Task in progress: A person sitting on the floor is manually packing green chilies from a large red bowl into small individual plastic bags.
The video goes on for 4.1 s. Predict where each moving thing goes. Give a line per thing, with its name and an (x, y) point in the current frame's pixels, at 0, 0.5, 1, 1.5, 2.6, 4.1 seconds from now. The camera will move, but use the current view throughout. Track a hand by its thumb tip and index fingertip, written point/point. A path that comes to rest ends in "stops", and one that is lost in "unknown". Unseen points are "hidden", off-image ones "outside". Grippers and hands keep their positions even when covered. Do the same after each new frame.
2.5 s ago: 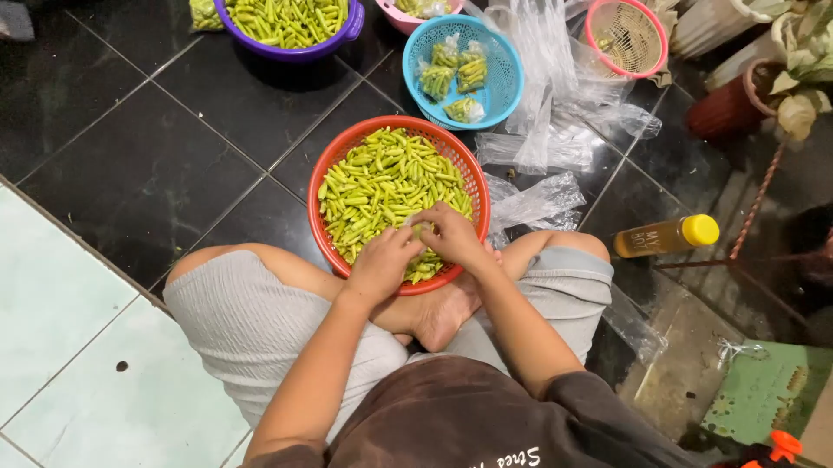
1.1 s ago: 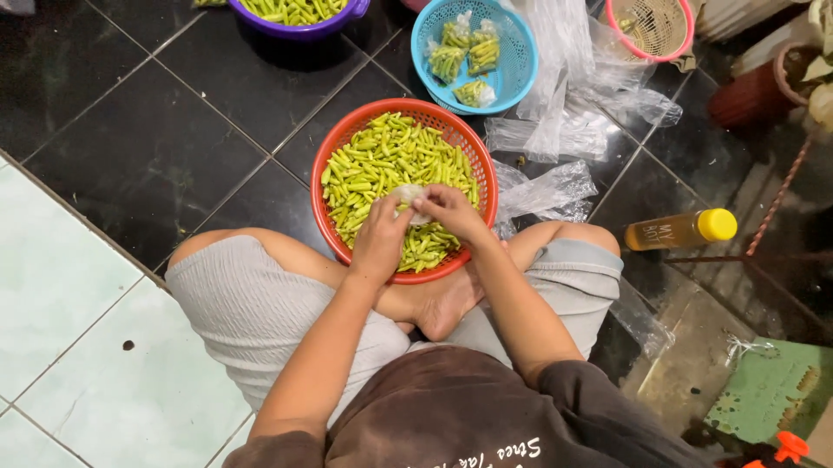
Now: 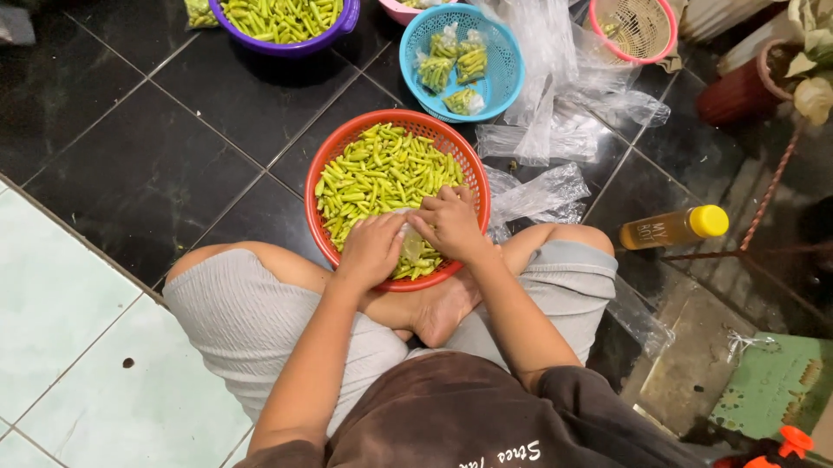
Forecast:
small clear plastic bag: (411, 237) (403, 208) (390, 196) (395, 195) (404, 200) (394, 194)
handful of green chilies: hidden hidden hidden (442, 184) (408, 200) hidden
left hand: (401, 235)/(405, 231) (403, 236)/(400, 238) (390, 223)/(390, 217) (393, 224)/(401, 218) (397, 226)/(404, 217) (404, 214)/(398, 215)
right hand: (412, 218)/(416, 220) (420, 174)/(432, 144) (404, 200)/(416, 176) (452, 159)/(436, 153) (426, 206)/(397, 183) (414, 233)/(424, 189)

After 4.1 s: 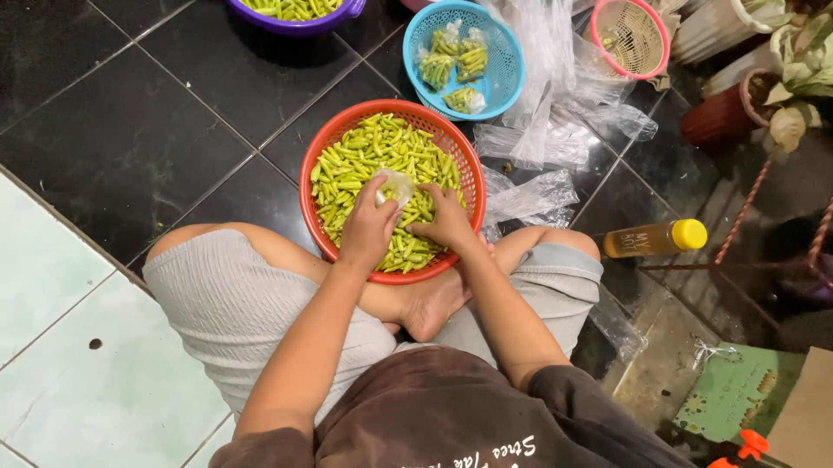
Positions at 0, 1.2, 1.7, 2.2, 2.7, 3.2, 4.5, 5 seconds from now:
handful of green chilies: hidden (445, 178) (403, 194) (404, 198) (402, 198) (410, 198) hidden hidden
right hand: (408, 231)/(420, 188) (459, 153)/(446, 149) (399, 207)/(387, 178) (420, 203)/(414, 198) (411, 201)/(403, 194) (422, 215)/(419, 192) (397, 234)/(414, 196) (421, 213)/(422, 195)

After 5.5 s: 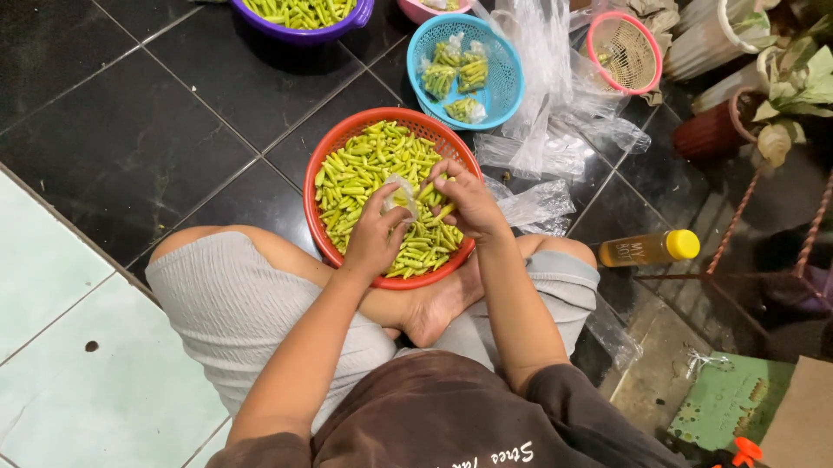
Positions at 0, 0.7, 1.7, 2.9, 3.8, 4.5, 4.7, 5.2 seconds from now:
small clear plastic bag: (398, 198) (403, 203) (405, 200) (404, 197) (404, 204) (409, 207) (409, 207) (406, 216)
handful of green chilies: (440, 198) (416, 196) hidden hidden hidden hidden hidden hidden
left hand: (406, 221)/(409, 219) (414, 225)/(416, 224) (414, 225)/(413, 222) (408, 220)/(411, 221) (411, 227)/(419, 226) (409, 226)/(420, 224) (399, 207)/(403, 209) (412, 246)/(383, 196)
right hand: (438, 179)/(434, 173) (413, 206)/(405, 183) (412, 202)/(408, 181) (427, 211)/(426, 196) (411, 216)/(400, 184) (408, 218)/(413, 193) (413, 217)/(422, 213) (427, 189)/(420, 181)

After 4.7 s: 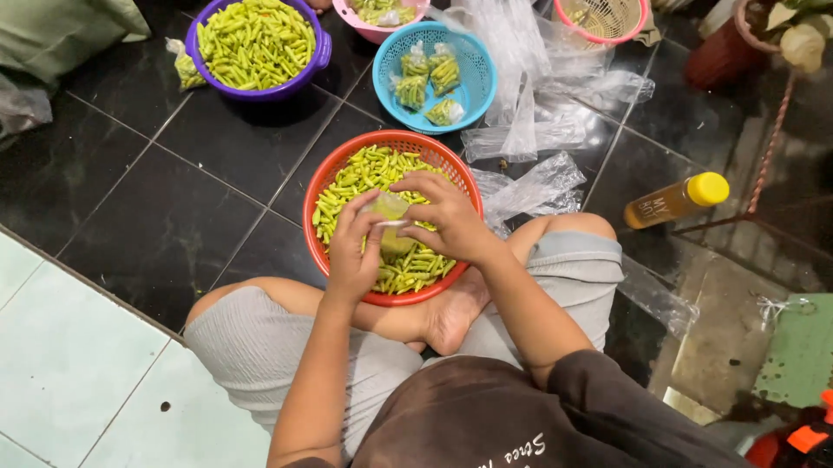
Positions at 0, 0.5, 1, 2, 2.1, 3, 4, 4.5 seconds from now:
small clear plastic bag: (392, 221) (391, 229) (442, 233) (373, 209) (356, 205) (399, 232) (400, 241) (396, 239)
left hand: (383, 223)/(389, 223) (411, 254)/(377, 211) (431, 272)/(436, 271) (361, 223)/(371, 227) (363, 223)/(370, 229) (395, 249)/(394, 239) (396, 241)/(394, 231) (392, 237)/(396, 227)
right hand: (394, 231)/(405, 223) (391, 206)/(384, 199) (469, 135)/(477, 135) (393, 264)/(397, 262) (409, 251)/(408, 251) (396, 222)/(398, 218) (394, 243)/(392, 227) (398, 234)/(390, 220)

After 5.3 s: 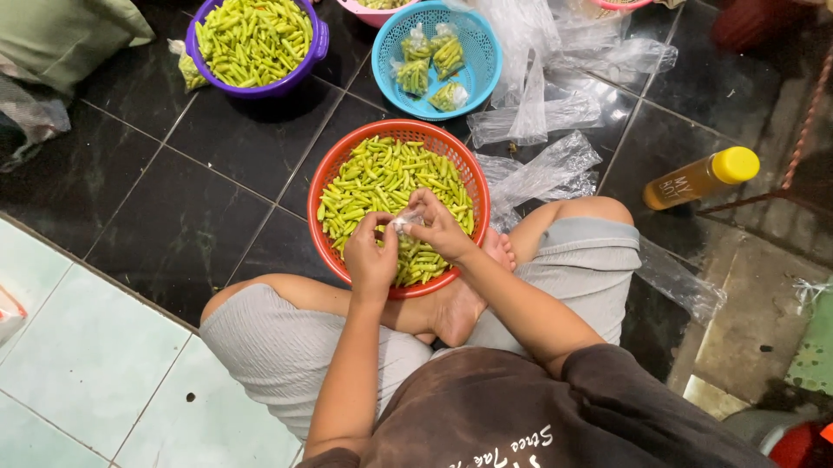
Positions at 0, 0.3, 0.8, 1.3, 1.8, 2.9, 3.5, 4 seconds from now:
small clear plastic bag: (406, 229) (407, 224) (431, 202) (434, 81) stops
small clear plastic bag: (554, 166) (554, 166) (554, 166) (555, 166) (403, 154) (375, 193) (393, 190) (396, 221)
left hand: (390, 230)/(394, 222) (393, 224)/(394, 218) (375, 223)/(379, 217) (377, 224)/(380, 219) (413, 236)/(401, 225) (413, 239)/(404, 246) (414, 244)/(407, 243) (414, 248)/(406, 245)
right hand: (401, 230)/(409, 204) (403, 219)/(406, 199) (424, 176)/(428, 169) (493, 214)/(493, 193) (405, 226)/(401, 218) (413, 227)/(428, 227) (411, 229)/(417, 218) (413, 229)/(414, 210)

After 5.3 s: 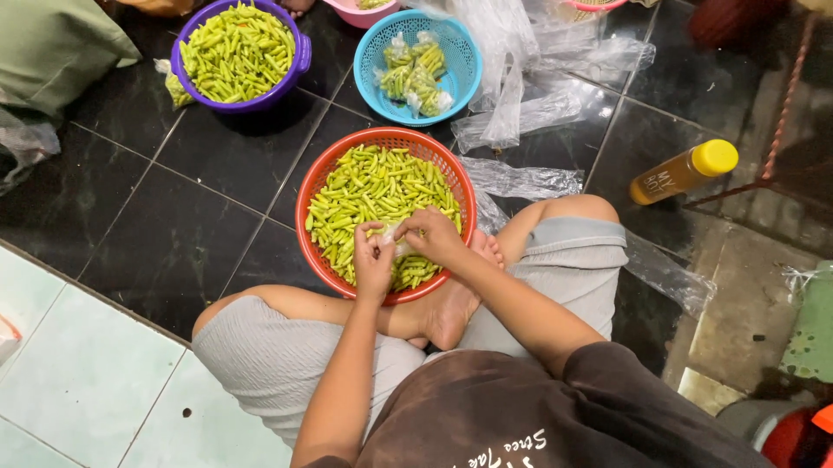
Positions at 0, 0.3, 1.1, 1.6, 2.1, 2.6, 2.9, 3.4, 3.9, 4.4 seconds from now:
small clear plastic bag: (388, 239) (408, 246) (309, 215) (330, 219) (367, 220) (375, 221) (384, 222) (386, 227) (391, 226) (391, 223)
handful of green chilies: hidden hidden hidden hidden hidden (414, 225) (423, 208) (397, 213) stops
left hand: (393, 243)/(381, 227) (403, 252)/(408, 245) (327, 236)/(327, 229) (344, 233)/(346, 232) (378, 239)/(375, 238) (384, 240)/(382, 239) (391, 242)/(388, 240) (400, 243)/(400, 239) stops
right hand: (406, 235)/(399, 237) (418, 250)/(415, 243) (335, 243)/(339, 215) (394, 240)/(387, 224) (404, 227)/(405, 196) (417, 240)/(407, 218) (416, 222)/(410, 198) (391, 224)/(381, 204) (409, 233)/(396, 214) (402, 236)/(385, 205)

